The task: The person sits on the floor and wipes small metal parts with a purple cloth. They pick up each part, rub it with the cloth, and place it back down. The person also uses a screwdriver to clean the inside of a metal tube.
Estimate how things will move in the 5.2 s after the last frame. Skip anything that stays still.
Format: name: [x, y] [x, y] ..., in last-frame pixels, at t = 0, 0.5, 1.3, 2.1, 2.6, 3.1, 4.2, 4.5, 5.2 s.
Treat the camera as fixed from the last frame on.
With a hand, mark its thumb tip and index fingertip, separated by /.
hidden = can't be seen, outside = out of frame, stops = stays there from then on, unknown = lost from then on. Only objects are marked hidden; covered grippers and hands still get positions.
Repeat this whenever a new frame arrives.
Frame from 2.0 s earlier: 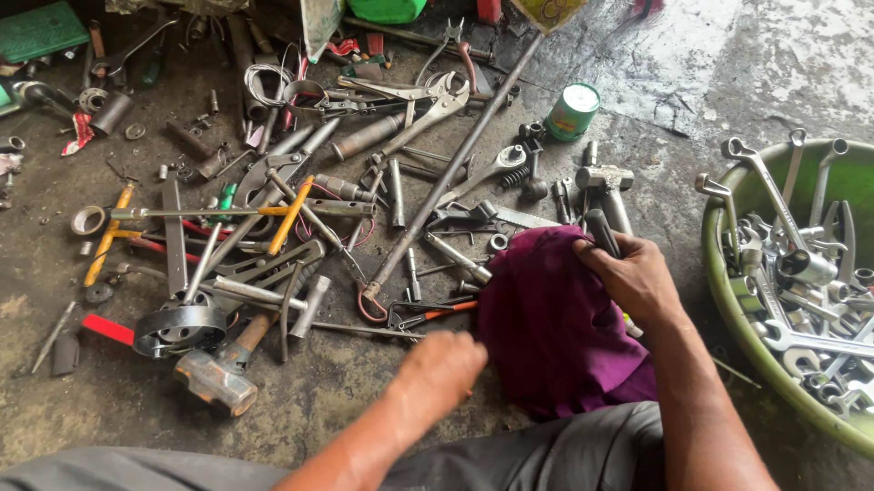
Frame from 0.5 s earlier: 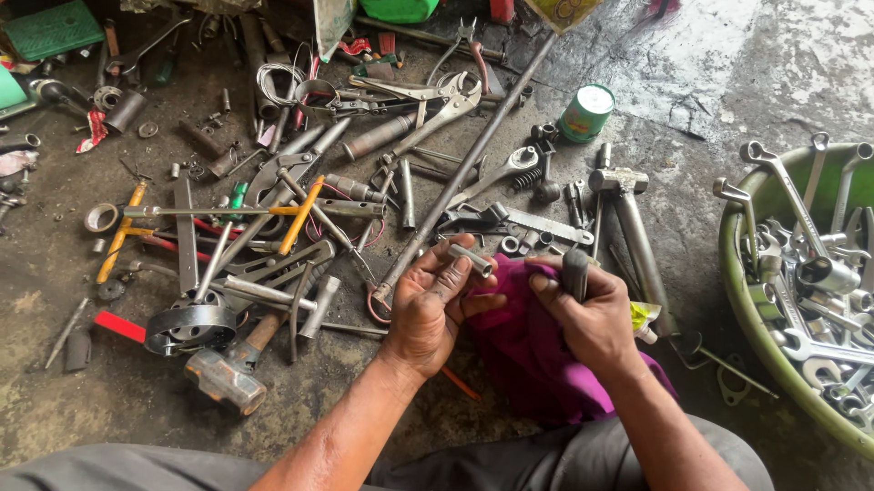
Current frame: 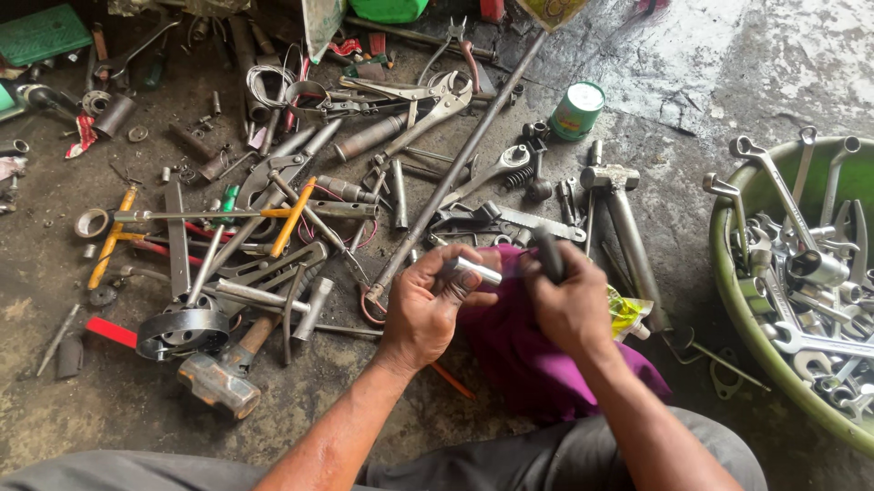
purple cloth: [544, 344] [552, 354] [565, 347] [549, 333] [538, 333] [530, 333] [539, 350] [534, 319] [533, 339]
black-handled screwdriver: [548, 255] [547, 258] [770, 257] [625, 248] [561, 246] [563, 246] [535, 253] [590, 224] [522, 247]
short chrome socket tube: [477, 271] [526, 319] [836, 269] hidden hidden hidden hidden hidden hidden
slim metal socket tube: [418, 276] [418, 276] [418, 276] [415, 267] [473, 258] [451, 251] [475, 279] [457, 255] [465, 255]
left hand: [478, 274]/[484, 260] [526, 322]/[527, 303] [535, 340]/[526, 316] [426, 286]/[412, 272] [455, 267]/[470, 260] [459, 262]/[466, 258] [494, 277]/[494, 278] [456, 248]/[456, 245] [464, 255]/[475, 250]
right hand: [530, 263]/[531, 263] [524, 283]/[520, 249] [831, 243]/[830, 238] [596, 268]/[589, 271] [539, 261]/[534, 262] [529, 264]/[518, 260] [512, 265]/[513, 280] [545, 244]/[538, 235] [522, 278]/[520, 259]

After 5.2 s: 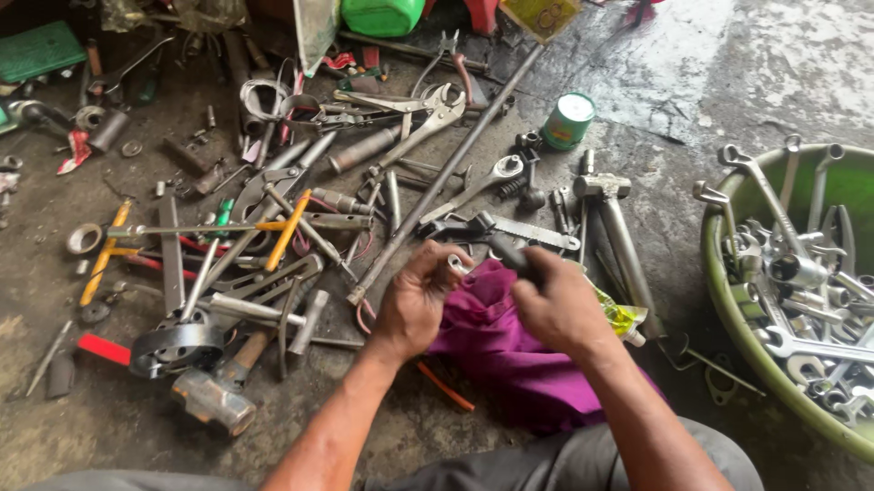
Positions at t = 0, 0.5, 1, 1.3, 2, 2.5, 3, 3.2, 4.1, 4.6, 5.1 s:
black-handled screwdriver: [513, 256] [586, 273] [554, 273] [557, 267] [513, 324] [546, 264] [561, 270] [555, 282] [533, 301] [538, 290] [525, 289]
slim metal socket tube: [456, 266] [478, 282] [475, 287] [474, 281] [452, 249] [444, 242] [478, 277] [476, 282] [467, 284] stops
left hand: [456, 266]/[467, 261] [489, 294]/[499, 284] [486, 295]/[485, 277] [483, 287]/[488, 280] [458, 247]/[474, 244] [459, 250]/[474, 237] [487, 286]/[497, 267] [489, 289]/[499, 276] [463, 260]/[469, 300] [462, 267]/[471, 286] [457, 286]/[461, 290]
right hand: [514, 287]/[512, 268] [562, 284]/[571, 259] [526, 269]/[541, 273] [564, 250]/[536, 266] [485, 330]/[512, 307] [542, 252]/[532, 255] [533, 277]/[553, 255] [530, 287]/[549, 264] [504, 309]/[523, 283] [511, 298]/[529, 275] [498, 301]/[509, 280]

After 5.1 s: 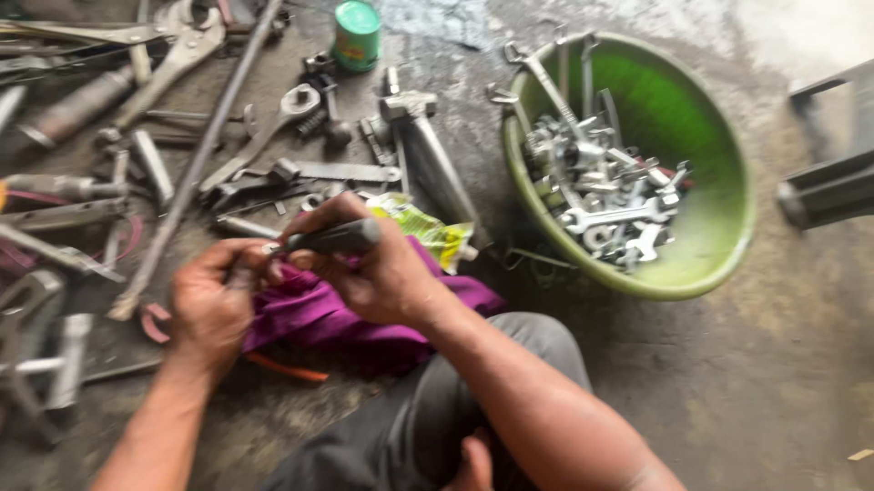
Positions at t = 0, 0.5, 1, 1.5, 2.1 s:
black-handled screwdriver: [325, 240] [326, 270] [337, 236] [322, 289] [322, 289]
slim metal socket tube: [266, 252] [264, 274] [248, 244] [273, 256] [272, 257]
left hand: [266, 255]/[275, 256] [257, 242]/[260, 289] [228, 233]/[264, 254] [292, 250]/[298, 260] [295, 254]/[293, 267]
right hand: [298, 262]/[305, 234] [295, 292]/[290, 264] [309, 259]/[319, 215] [402, 420]/[411, 371] [488, 450]/[477, 429]

